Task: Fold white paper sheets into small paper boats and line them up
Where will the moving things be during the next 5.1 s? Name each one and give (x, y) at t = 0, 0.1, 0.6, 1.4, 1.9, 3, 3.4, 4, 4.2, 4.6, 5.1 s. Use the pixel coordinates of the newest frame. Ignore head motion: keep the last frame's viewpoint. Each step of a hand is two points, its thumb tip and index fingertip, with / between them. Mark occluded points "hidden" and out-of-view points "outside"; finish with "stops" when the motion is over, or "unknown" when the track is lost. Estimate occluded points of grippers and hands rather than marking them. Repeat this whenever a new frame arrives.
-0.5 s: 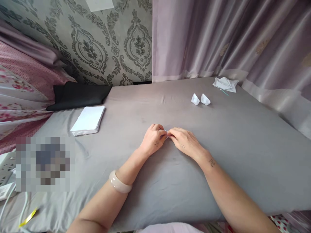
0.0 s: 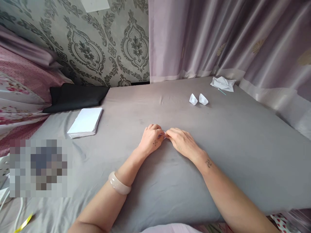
small white paper boat: (165, 135) (165, 135) (161, 135) (160, 133) (182, 102) (184, 99) stops
left hand: (163, 135)/(164, 136) (163, 135)/(165, 136) (156, 139)/(159, 134) (158, 136)/(162, 137) (156, 132)/(159, 127) (152, 132)/(156, 129) (100, 123)/(104, 123) (90, 124)/(84, 122) (98, 124)/(90, 124) (106, 121)/(94, 118) (103, 119)/(94, 117)
right hand: (168, 136)/(166, 139) (169, 136)/(167, 140) (171, 135)/(168, 139) (168, 137)/(166, 140) (186, 107)/(183, 109) (171, 131)/(168, 129) stops

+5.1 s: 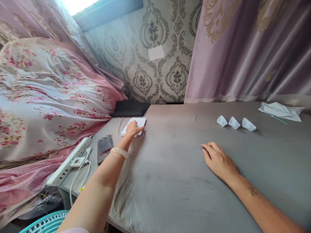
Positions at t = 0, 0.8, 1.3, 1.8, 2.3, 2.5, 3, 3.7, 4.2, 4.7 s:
white paper sheet: (135, 125) (135, 126) (143, 117) (195, 148) (195, 151) (197, 152) (195, 151) (195, 147) stops
left hand: (144, 127)/(138, 125) (144, 127)/(137, 125) (142, 122)/(142, 124) (201, 159)/(198, 161) (174, 149)/(188, 143) (182, 154)/(192, 150) (179, 157)/(191, 156) (186, 150)/(183, 159) (184, 148)/(180, 156) (185, 149)/(180, 156)
right hand: (205, 151)/(201, 147) (206, 151)/(201, 147) (205, 150)/(201, 148) (205, 157)/(198, 155) (209, 154)/(198, 153) (211, 159)/(198, 154) (210, 162)/(198, 155) (206, 152)/(207, 161) (205, 152)/(210, 161) (203, 152)/(211, 160)

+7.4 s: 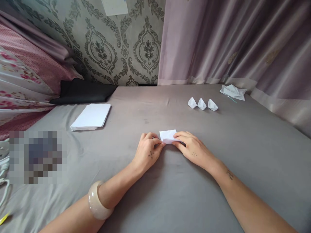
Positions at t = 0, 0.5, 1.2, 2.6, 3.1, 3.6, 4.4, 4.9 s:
white paper sheet: (168, 137) (169, 135) (169, 136) (169, 136) (169, 137) (169, 136) (176, 136) (171, 130)
left hand: (163, 143)/(164, 146) (163, 138)/(162, 144) (161, 137)/(160, 145) (163, 149)/(165, 147) (159, 151)/(161, 151) (159, 143)/(160, 142) (168, 145)/(172, 143) (165, 146)/(171, 137)
right hand: (175, 142)/(173, 144) (173, 134)/(179, 142) (173, 134)/(179, 141) (168, 149)/(164, 143) (166, 151)/(166, 141) (176, 143)/(180, 145) (176, 140)/(179, 122) (175, 139)/(175, 124)

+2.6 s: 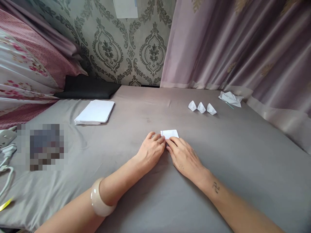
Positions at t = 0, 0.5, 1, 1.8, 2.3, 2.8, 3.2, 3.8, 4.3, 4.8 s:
white paper sheet: (170, 135) (169, 136) (170, 135) (177, 135) (172, 129) (163, 130) stops
left hand: (164, 147)/(166, 146) (160, 148)/(161, 149) (160, 141)/(161, 140) (168, 143)/(172, 142) (166, 144)/(171, 136) (156, 141)/(160, 135) (162, 139)/(163, 140) (160, 135)/(160, 137) (161, 135)/(160, 138) (160, 135)/(160, 136)
right hand: (169, 146)/(164, 141) (167, 149)/(166, 140) (176, 142)/(180, 145) (176, 139)/(180, 122) (175, 138)/(176, 124) (174, 139)/(168, 140) (172, 140)/(170, 140) (172, 133)/(172, 137) (171, 133)/(173, 137) (172, 134)/(174, 135)

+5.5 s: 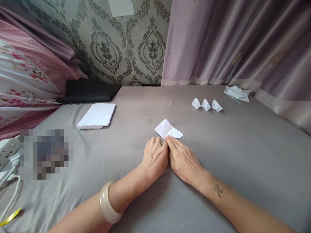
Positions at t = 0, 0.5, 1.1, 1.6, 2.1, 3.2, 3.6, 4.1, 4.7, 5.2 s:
left hand: (164, 149)/(165, 147) (164, 146)/(164, 143) (158, 132)/(160, 123) (169, 148)/(171, 137) (165, 144)/(170, 143) (167, 135)/(166, 140) (167, 136)/(166, 140) (167, 135)/(165, 139) (164, 134)/(162, 138) (165, 134)/(169, 136)
right hand: (171, 151)/(164, 139) (172, 148)/(172, 137) (172, 146)/(169, 136) (175, 142)/(171, 135) (183, 141)/(172, 139) (185, 140)/(173, 140) (187, 142)/(172, 139) (185, 141)/(172, 141) (183, 142)/(173, 143) (183, 141)/(174, 144)

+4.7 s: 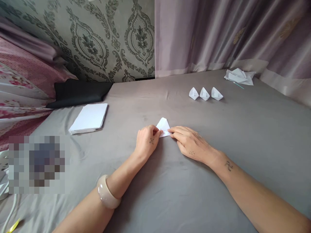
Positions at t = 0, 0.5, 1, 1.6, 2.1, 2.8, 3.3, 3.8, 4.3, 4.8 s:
white paper sheet: (163, 127) (165, 127) (163, 126) (159, 128) (160, 129) (162, 129) (164, 132) (169, 131) stops
left hand: (160, 131)/(159, 135) (160, 131)/(165, 132) (162, 131)/(162, 131) (172, 154)/(169, 134) (162, 145)/(157, 139) (155, 133)/(155, 129) (157, 135)/(161, 129) (169, 142)/(168, 144) (169, 137)/(168, 125) (169, 138)/(168, 125)
right hand: (180, 138)/(169, 140) (180, 137)/(171, 140) (168, 147)/(164, 132) (172, 145)/(165, 133) (171, 145)/(164, 132) (170, 144)/(166, 145) (171, 133)/(165, 126) (174, 131)/(173, 125) (178, 133)/(177, 127) (179, 133)/(180, 128)

